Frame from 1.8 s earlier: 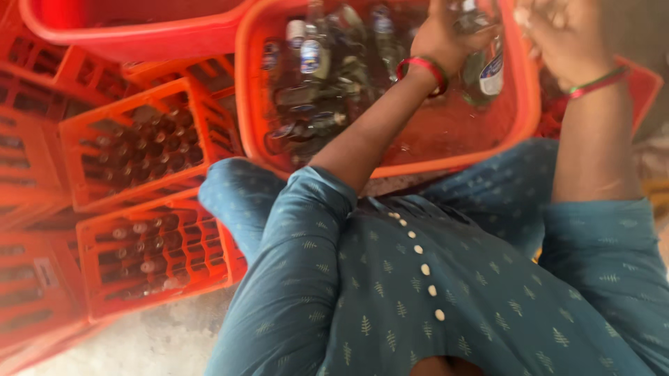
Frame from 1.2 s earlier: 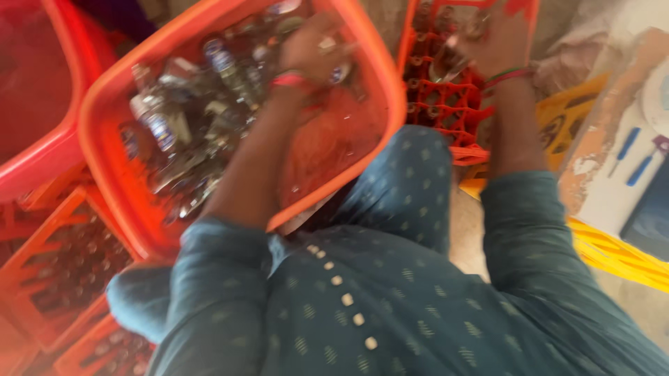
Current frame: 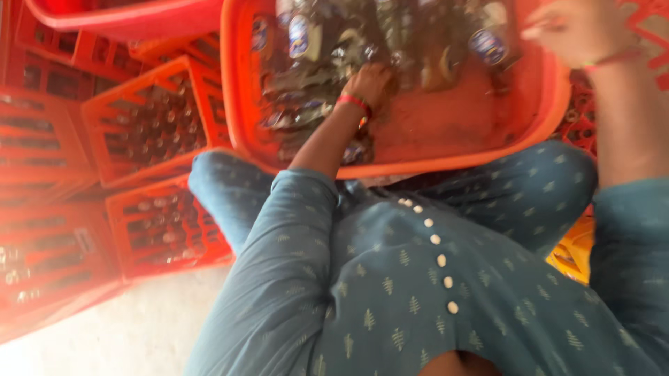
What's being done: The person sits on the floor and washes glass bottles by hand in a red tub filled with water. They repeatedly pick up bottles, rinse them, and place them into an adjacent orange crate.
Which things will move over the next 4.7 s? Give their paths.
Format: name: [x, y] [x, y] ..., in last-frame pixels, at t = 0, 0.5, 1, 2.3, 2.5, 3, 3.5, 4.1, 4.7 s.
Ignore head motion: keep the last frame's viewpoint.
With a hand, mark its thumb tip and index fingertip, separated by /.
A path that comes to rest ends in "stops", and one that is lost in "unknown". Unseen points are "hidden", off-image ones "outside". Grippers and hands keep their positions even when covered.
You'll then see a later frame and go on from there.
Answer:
clear glass bottle with blue and white label: hidden hidden hidden [434, 73] [440, 64] [428, 18] [465, 39] [471, 54] [465, 60]
left hand: [382, 91]/[388, 77] [358, 78]/[355, 58] [388, 71]/[390, 49] [422, 89]/[429, 78] [432, 72]/[446, 58] outside [402, 55]/[390, 26] [405, 44]/[402, 31] [404, 42]/[402, 34]
right hand: [532, 42]/[538, 33] [392, 104]/[400, 92] [444, 64]/[463, 56] [504, 83]/[493, 78] [495, 80]/[496, 74] [475, 27]/[474, 24] [499, 11]/[483, 16] [517, 30]/[499, 36] [517, 39]/[500, 47]

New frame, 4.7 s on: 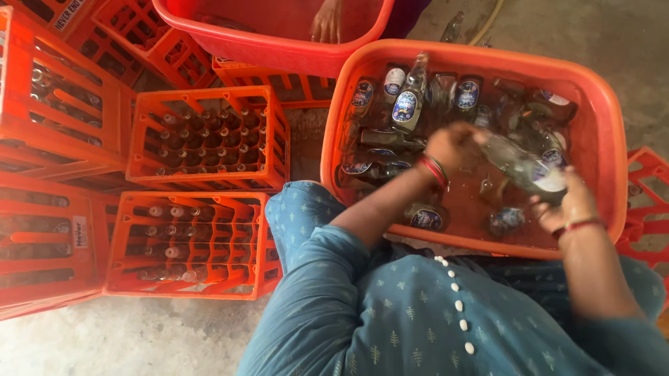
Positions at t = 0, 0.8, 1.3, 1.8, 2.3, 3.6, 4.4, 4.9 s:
clear glass bottle with blue and white label: [525, 166] [538, 152] [506, 147] [499, 147] [495, 152] [506, 146] [536, 137] [523, 127]
left hand: [480, 138]/[476, 131] [486, 133]/[483, 117] [457, 105]/[453, 108] [463, 108]/[450, 111] [458, 120]/[449, 118] [455, 120]/[447, 120] [489, 119]/[479, 114] [481, 102]/[475, 98]
right hand: [568, 162]/[551, 164] [576, 152]/[548, 159] [543, 156]/[529, 146] [536, 144]/[519, 144] [524, 146]/[507, 152] [551, 140]/[538, 141] [573, 129]/[537, 132] [580, 131]/[557, 122]

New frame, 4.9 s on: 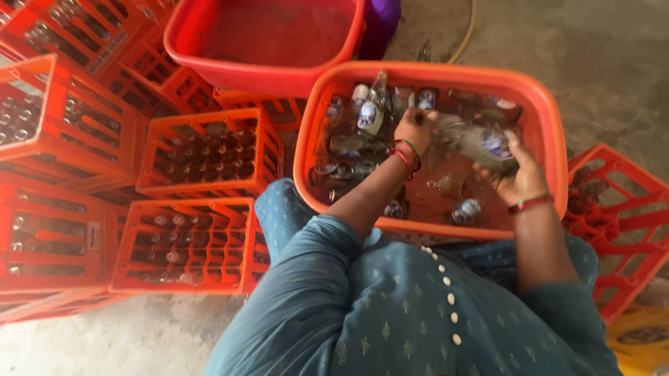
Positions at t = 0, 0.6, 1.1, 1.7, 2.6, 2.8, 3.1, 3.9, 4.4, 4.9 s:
clear glass bottle with blue and white label: [476, 141] [468, 139] [459, 146] [477, 149] [475, 142] [468, 146] stops
left hand: [437, 122]/[433, 119] [435, 104]/[434, 101] [421, 113]/[420, 109] [446, 110]/[440, 106] [431, 110]/[434, 102] [428, 112]/[433, 104] [421, 121]/[423, 123] [419, 133]/[421, 145] stops
right hand: [522, 141]/[503, 136] [517, 143]/[495, 143] [510, 146]/[487, 147] [517, 148]/[486, 160] [513, 144]/[486, 146] [505, 146]/[471, 158] [506, 141]/[488, 142] [511, 137]/[504, 143] stops

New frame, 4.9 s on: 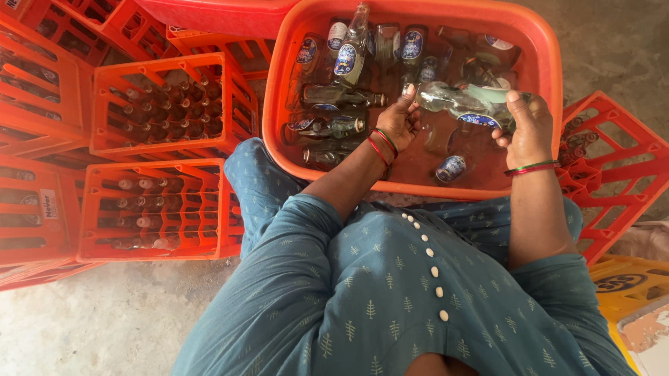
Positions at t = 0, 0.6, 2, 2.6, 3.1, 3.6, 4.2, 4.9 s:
clear glass bottle with blue and white label: [470, 103] [471, 103] [470, 98] [478, 101] [474, 113] [452, 122] [441, 124] [438, 126]
left hand: [412, 87]/[412, 100] [411, 88]/[414, 102] [407, 87]/[411, 98] [411, 95]/[420, 100] [414, 105]/[421, 117] [410, 112]/[406, 107] [408, 120]/[403, 116] [406, 124]/[399, 119]
right hand: [514, 93]/[510, 98] [514, 91]/[509, 97] [519, 92]/[523, 88] [507, 107]/[530, 81] [491, 115]/[515, 92] [483, 114]/[474, 120] [471, 118]/[469, 123] [469, 120]/[473, 119]

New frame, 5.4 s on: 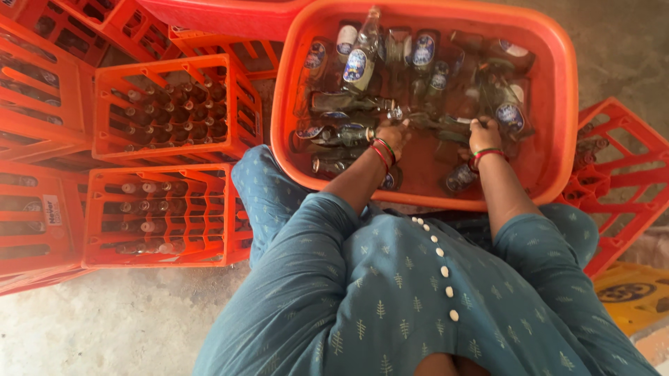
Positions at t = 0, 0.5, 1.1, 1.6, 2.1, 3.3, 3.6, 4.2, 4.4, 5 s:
clear glass bottle with blue and white label: [441, 124] [450, 86] [471, 89] [480, 82] [491, 81] [505, 80] [497, 80] [473, 64] [473, 61] [459, 75]
left hand: [407, 121]/[403, 113] [445, 71]/[444, 54] [419, 65]/[419, 62] [411, 92]/[417, 88] [419, 96]/[421, 95] [433, 92]/[442, 113] [425, 74]/[450, 77] [443, 77]/[441, 40] [442, 64]/[436, 24] [462, 103]/[457, 24]
right hand: [480, 115]/[475, 116] [487, 97]/[473, 96] [524, 83]/[515, 82] [531, 69]/[539, 56] [518, 79]/[539, 48] [533, 74]/[566, 52] [571, 48]/[550, 63] [523, 61]/[482, 77] [509, 66]/[468, 92] [469, 84]/[433, 119]

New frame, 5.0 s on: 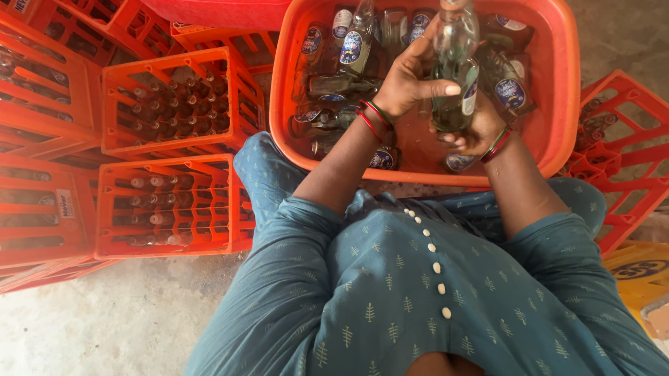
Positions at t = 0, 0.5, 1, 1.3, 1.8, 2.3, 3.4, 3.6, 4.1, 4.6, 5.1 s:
clear glass bottle with blue and white label: [455, 65] [455, 95] [511, 74] [614, 85] [652, 158] [575, 170] hidden hidden hidden hidden hidden
yellowish glass bottle with white top: [452, 125] [452, 125] [452, 125] [452, 125] [452, 125] [452, 125] [489, 103] [487, 88] [469, 88] [455, 105] [455, 108]
left hand: [457, 92]/[449, 12] [469, 109]/[449, 52] [462, 103]/[451, 55] [392, 132]/[384, 110] [376, 156]/[369, 141] [368, 151]/[367, 144] [396, 139]/[393, 134] [393, 139]/[392, 134] [432, 88]/[419, 56] [432, 103]/[420, 75] [428, 99]/[435, 72]
right hand: [466, 74]/[430, 111] [502, 55]/[487, 45] [571, 53]/[566, 47] outside outside [571, 162]/[581, 172] [453, 97]/[471, 84] [464, 95]/[482, 85] [471, 127]/[484, 83] [455, 136]/[471, 98] [455, 140]/[470, 102]

